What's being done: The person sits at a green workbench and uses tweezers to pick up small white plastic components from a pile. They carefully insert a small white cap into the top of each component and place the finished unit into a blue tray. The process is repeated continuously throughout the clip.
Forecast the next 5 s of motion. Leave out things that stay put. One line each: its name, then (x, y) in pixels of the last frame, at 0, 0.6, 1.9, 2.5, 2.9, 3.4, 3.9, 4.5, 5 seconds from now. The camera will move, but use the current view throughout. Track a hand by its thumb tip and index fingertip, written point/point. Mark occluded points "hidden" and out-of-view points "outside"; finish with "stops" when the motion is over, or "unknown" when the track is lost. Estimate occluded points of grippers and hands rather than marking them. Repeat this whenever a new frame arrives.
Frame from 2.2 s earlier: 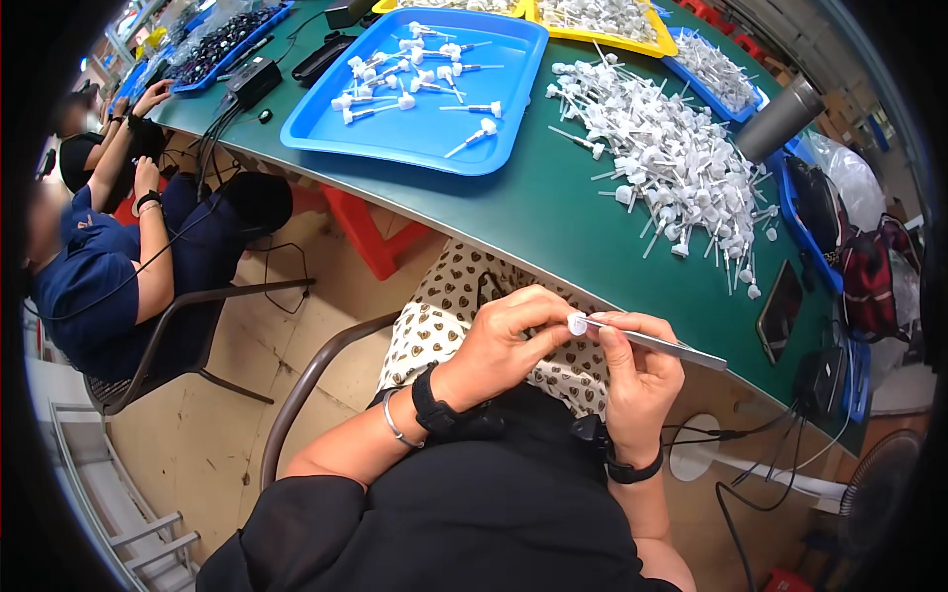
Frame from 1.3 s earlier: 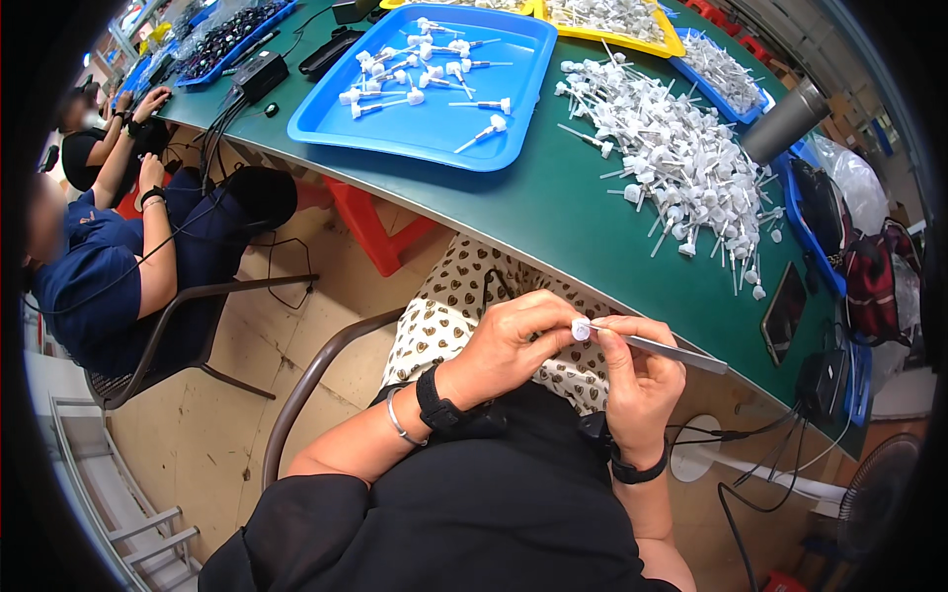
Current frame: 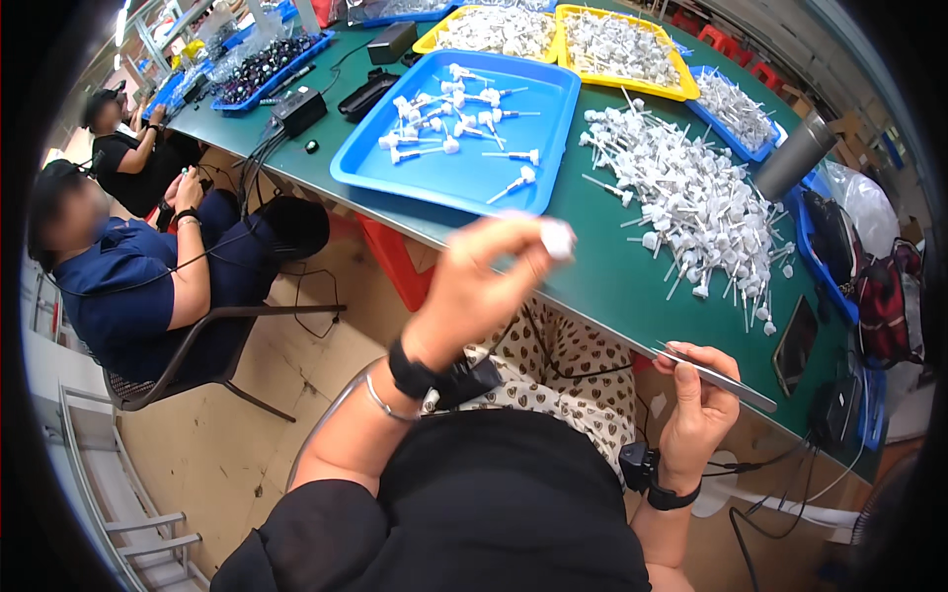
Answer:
metal tweezers: (714, 377) (746, 371) (667, 388) stops
left hand: (552, 251)/(559, 234) (604, 205)/(605, 200) (593, 365)/(589, 359) (587, 370)/(584, 364) (586, 373)/(584, 367) (585, 373)/(583, 369) (584, 373)/(582, 368) (586, 376)/(582, 371) (592, 370)/(594, 358)
right hand: (680, 365)/(691, 351) (721, 355)/(723, 342) (621, 374)/(630, 362) (622, 370)/(627, 361) (623, 368)/(626, 363) (623, 369)/(624, 365) (625, 366)/(626, 363) (617, 370)/(619, 367) (620, 373)/(628, 360)

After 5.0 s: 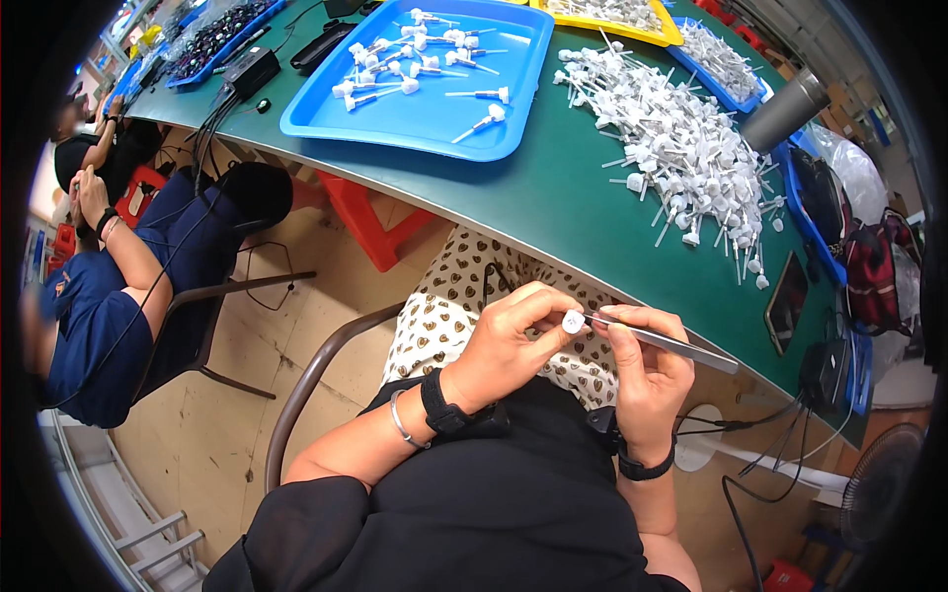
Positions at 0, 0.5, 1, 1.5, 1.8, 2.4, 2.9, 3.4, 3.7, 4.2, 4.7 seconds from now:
metal tweezers: (662, 340) (659, 343) (656, 342) (659, 336) (653, 343) (654, 349) (647, 352) (652, 344) (653, 344) (657, 346) (625, 389)
right hand: (609, 329)/(618, 314) (602, 328)/(609, 316) (600, 327)/(606, 316) (607, 322)/(610, 314) (598, 327)/(602, 319) (595, 333)/(606, 320) (591, 330)/(601, 320) (596, 328)/(604, 319) (596, 326)/(603, 318) (598, 327)/(605, 320) (579, 342)/(586, 337)

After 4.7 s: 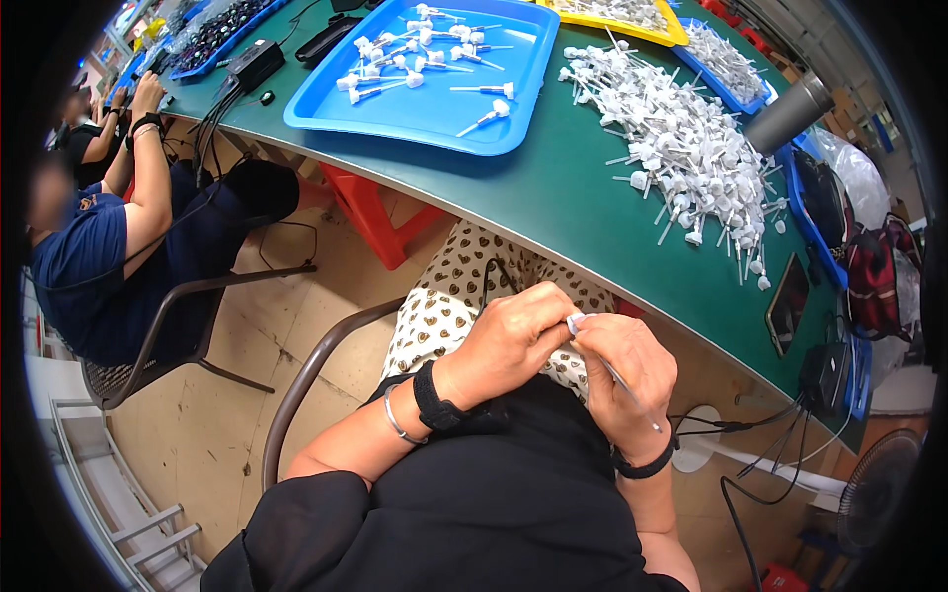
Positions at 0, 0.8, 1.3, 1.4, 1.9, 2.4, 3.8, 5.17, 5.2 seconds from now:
metal tweezers: (625, 386) (648, 355) (664, 339) (671, 332) (664, 337) (715, 331) (688, 334) (670, 347) (670, 347)
white plastic stemmed component: (575, 321) (575, 321) (571, 312) (564, 306) (562, 303) hidden hidden hidden hidden
white plastic stemmed component: hidden hidden hidden hidden hidden hidden (577, 271) (584, 320) (584, 320)
left hand: (565, 328)/(575, 317) (570, 328)/(579, 315) (569, 321)/(578, 307) (566, 317)/(579, 302) (570, 309)/(579, 294) (467, 60)/(455, 11) (585, 270)/(592, 271) (583, 326)/(582, 316) (583, 325)/(582, 315)
right hand: (580, 339)/(587, 333) (587, 330)/(598, 322) (607, 329)/(617, 314) (620, 325)/(629, 308) (617, 327)/(628, 307) (680, 313)/(688, 298) (665, 329)/(667, 307) (616, 327)/(624, 319) (615, 327)/(624, 319)

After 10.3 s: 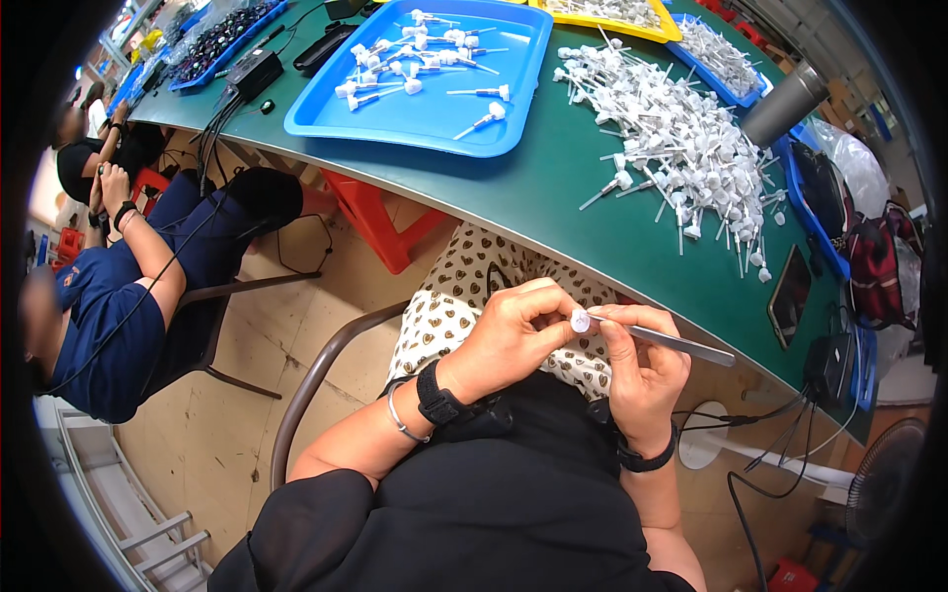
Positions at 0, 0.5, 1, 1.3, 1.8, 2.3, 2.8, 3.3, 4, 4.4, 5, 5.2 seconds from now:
metal tweezers: (662, 339) (644, 352) (660, 337) (662, 334) (662, 333) (663, 334) (671, 334) (707, 328) (764, 307) (755, 308) (679, 323) (676, 332)
white plastic stemmed component: (579, 320) (577, 324) (577, 317) (577, 316) (578, 317) (579, 318) (579, 314) (458, 67) (413, 116) stops
white plastic stemmed component: (619, 181) (619, 181) (619, 181) (619, 181) (619, 181) (619, 181) (619, 181) (619, 181) hidden hidden (593, 301) (591, 304)
left hand: (582, 324)/(579, 321) (576, 325)/(575, 322) (573, 321)/(571, 317) (577, 322)/(574, 316) (576, 322)/(574, 317) (581, 322)/(577, 317) (578, 322)/(577, 317) (472, 81)/(470, 68) (615, 187)/(617, 181) (620, 155)/(614, 155) (586, 314)/(595, 300) (583, 318)/(589, 305)
right hand: (603, 322)/(606, 315) (591, 325)/(597, 320) (602, 321)/(606, 312) (603, 321)/(608, 310) (607, 318)/(611, 309) (608, 320)/(611, 313) (614, 322)/(619, 309) (667, 313)/(676, 297) (742, 290)/(730, 277) (732, 294)/(722, 275) (645, 314)/(652, 291) (632, 322)/(641, 298)

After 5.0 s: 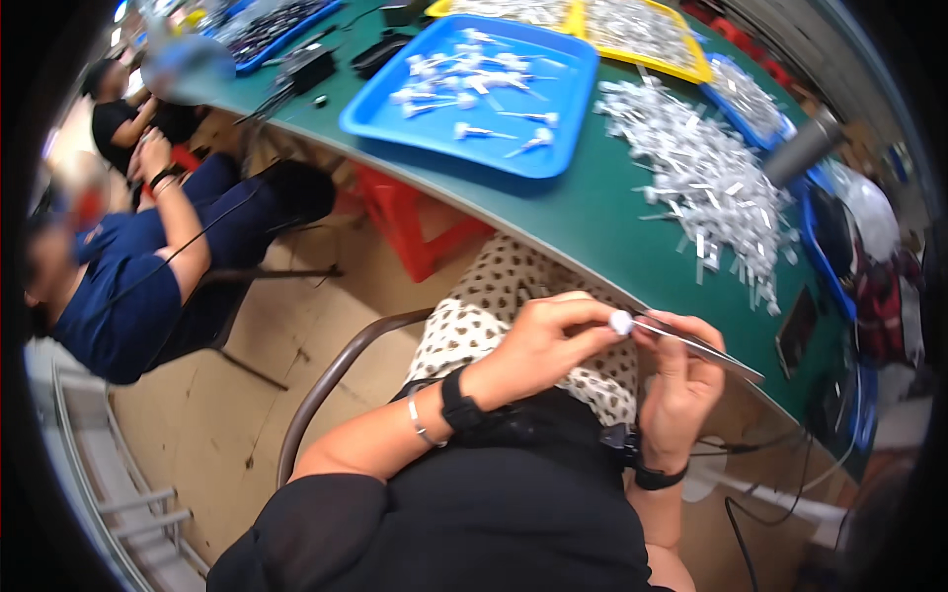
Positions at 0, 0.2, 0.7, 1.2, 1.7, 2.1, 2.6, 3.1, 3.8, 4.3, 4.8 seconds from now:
metal tweezers: (696, 348) (693, 355) (689, 354) stops
white plastic stemmed component: (621, 321) (618, 325) (605, 320) (609, 327) (609, 331) stops
right hand: (667, 337)/(675, 317) (656, 343)/(665, 322) (651, 341)/(658, 323) (639, 338)/(646, 325) (638, 339)/(642, 328) stops

